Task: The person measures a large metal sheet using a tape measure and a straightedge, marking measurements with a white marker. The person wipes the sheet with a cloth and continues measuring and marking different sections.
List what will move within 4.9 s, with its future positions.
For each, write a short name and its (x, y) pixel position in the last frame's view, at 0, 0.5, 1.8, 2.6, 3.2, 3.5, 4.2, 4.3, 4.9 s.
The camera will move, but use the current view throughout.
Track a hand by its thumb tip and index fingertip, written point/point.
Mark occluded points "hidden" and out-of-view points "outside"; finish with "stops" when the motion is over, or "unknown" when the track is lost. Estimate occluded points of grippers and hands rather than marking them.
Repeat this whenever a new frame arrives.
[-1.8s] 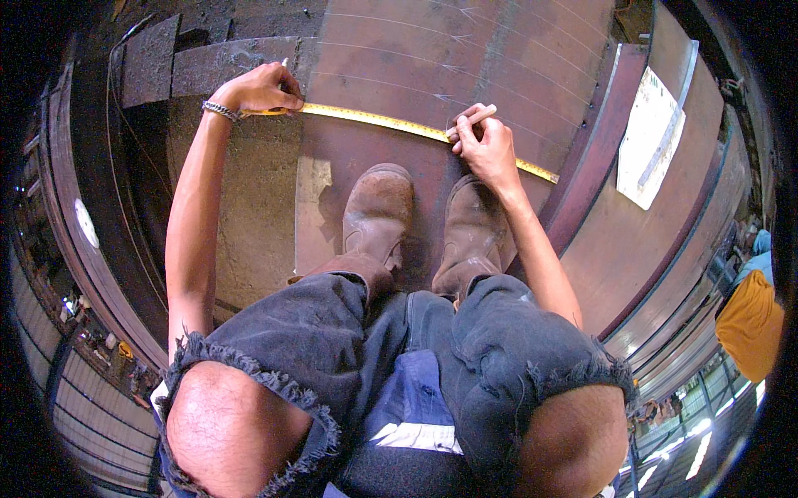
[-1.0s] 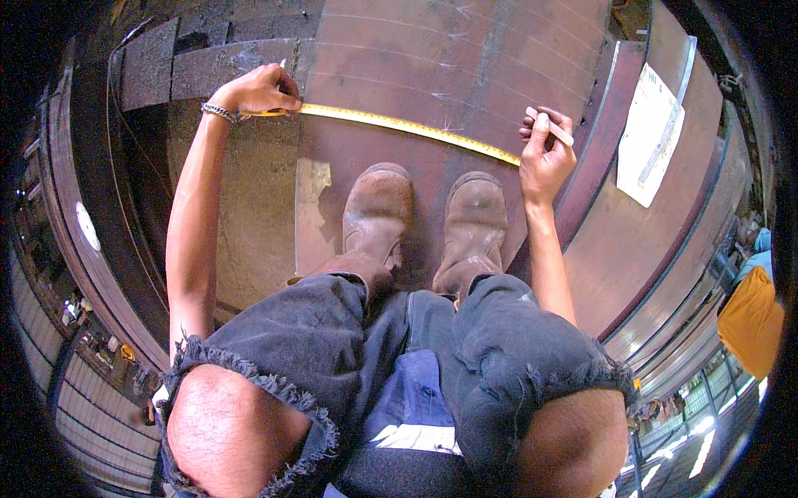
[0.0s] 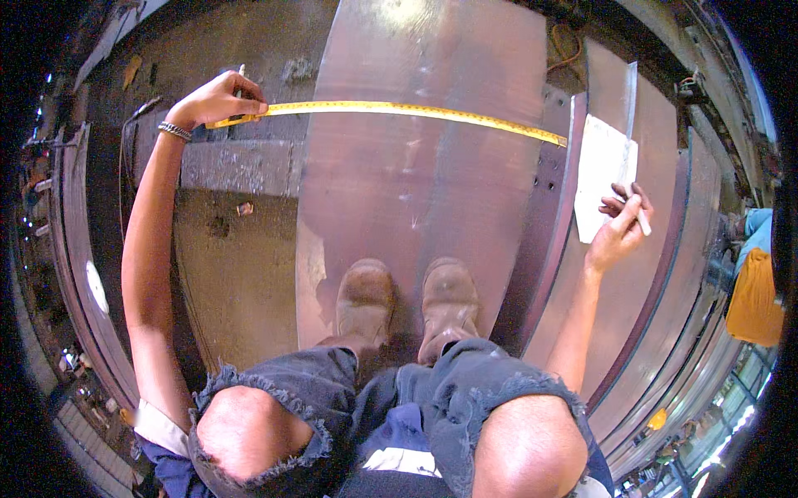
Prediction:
yellow tape measure: (380, 108) (387, 62) (412, 23) (423, 11) (422, 11) (422, 10) (421, 13) (417, 13) (413, 14)
white marker stick: (640, 217) (623, 190) (640, 91) (558, 52) (562, 55) (560, 53) outside outside outside
lit cigarette: (242, 70) (227, 33) hidden outside outside outside outside outside outside
left hand: (264, 111)/(259, 115) (254, 71)/(244, 77) (323, 16)/(315, 16) (334, 2)/(320, 1) stops
right hand: (635, 198)/(631, 186) (619, 175)/(611, 161) (634, 82)/(633, 86) (546, 43)/(552, 50) (547, 43)/(554, 52) (547, 42)/(554, 50) outside outside outside/(457, 4)

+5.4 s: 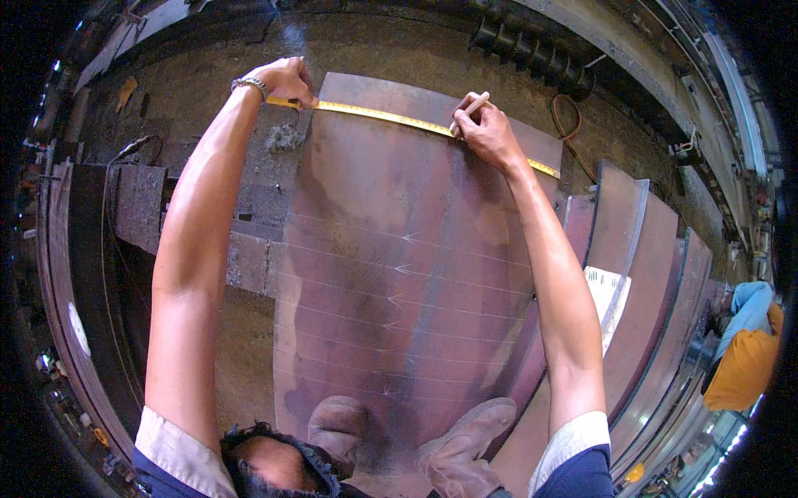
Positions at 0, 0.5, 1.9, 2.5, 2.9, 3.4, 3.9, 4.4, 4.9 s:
yellow tape measure: (407, 121) (405, 120) (406, 120) (421, 125) (417, 122) (412, 121) (414, 121) (416, 121) (339, 48)
white marker stick: (471, 110) (483, 97) (519, 117) (647, 302) (650, 342) (632, 349) (626, 351) (605, 350) (610, 333)
lit cigarette: (302, 59) (301, 58) (301, 58) (300, 60) (301, 58) (300, 59) (301, 59) (297, 63) (253, 66)
left hand: (312, 105)/(301, 98) (310, 105)/(301, 95) (312, 105)/(301, 93) (313, 103)/(297, 99) (314, 101)/(298, 98) (315, 105)/(302, 96) (315, 104)/(303, 97) (316, 108)/(304, 102) (309, 74)/(307, 85)
right hand: (456, 109)/(460, 118) (469, 94)/(468, 100) (507, 108)/(508, 112) (649, 287)/(637, 292) (651, 331)/(638, 340) (630, 346)/(628, 348) (624, 347)/(623, 350) (602, 342)/(606, 346) (605, 331)/(609, 334)

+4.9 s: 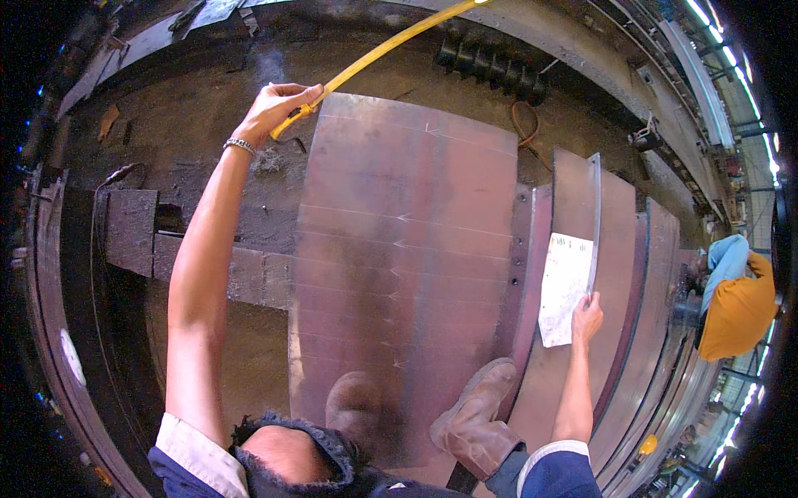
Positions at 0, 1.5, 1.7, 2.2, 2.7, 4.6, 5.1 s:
yellow tape measure: (349, 71) hidden (319, 181) stops
white marker stick: (590, 296) (394, 353) (398, 355) (399, 381) (394, 377) (393, 381) (396, 384)
L-shaped steel square: (595, 227) (409, 220) (410, 220) (402, 257) (394, 255) (403, 215) (410, 210)
lit cigarette: (271, 85) (304, 123) (318, 101) hidden hidden (340, 82) (347, 84)
left hand: (320, 92)/(312, 103) (344, 137)/(336, 117) (352, 128)/(351, 103) (354, 115)/(362, 97) (344, 103)/(355, 95) (350, 111)/(356, 98) (348, 112)/(362, 98)
right hand: (585, 295)/(590, 298) (386, 343)/(388, 344) (387, 348)/(395, 343) (387, 379)/(401, 376) stops

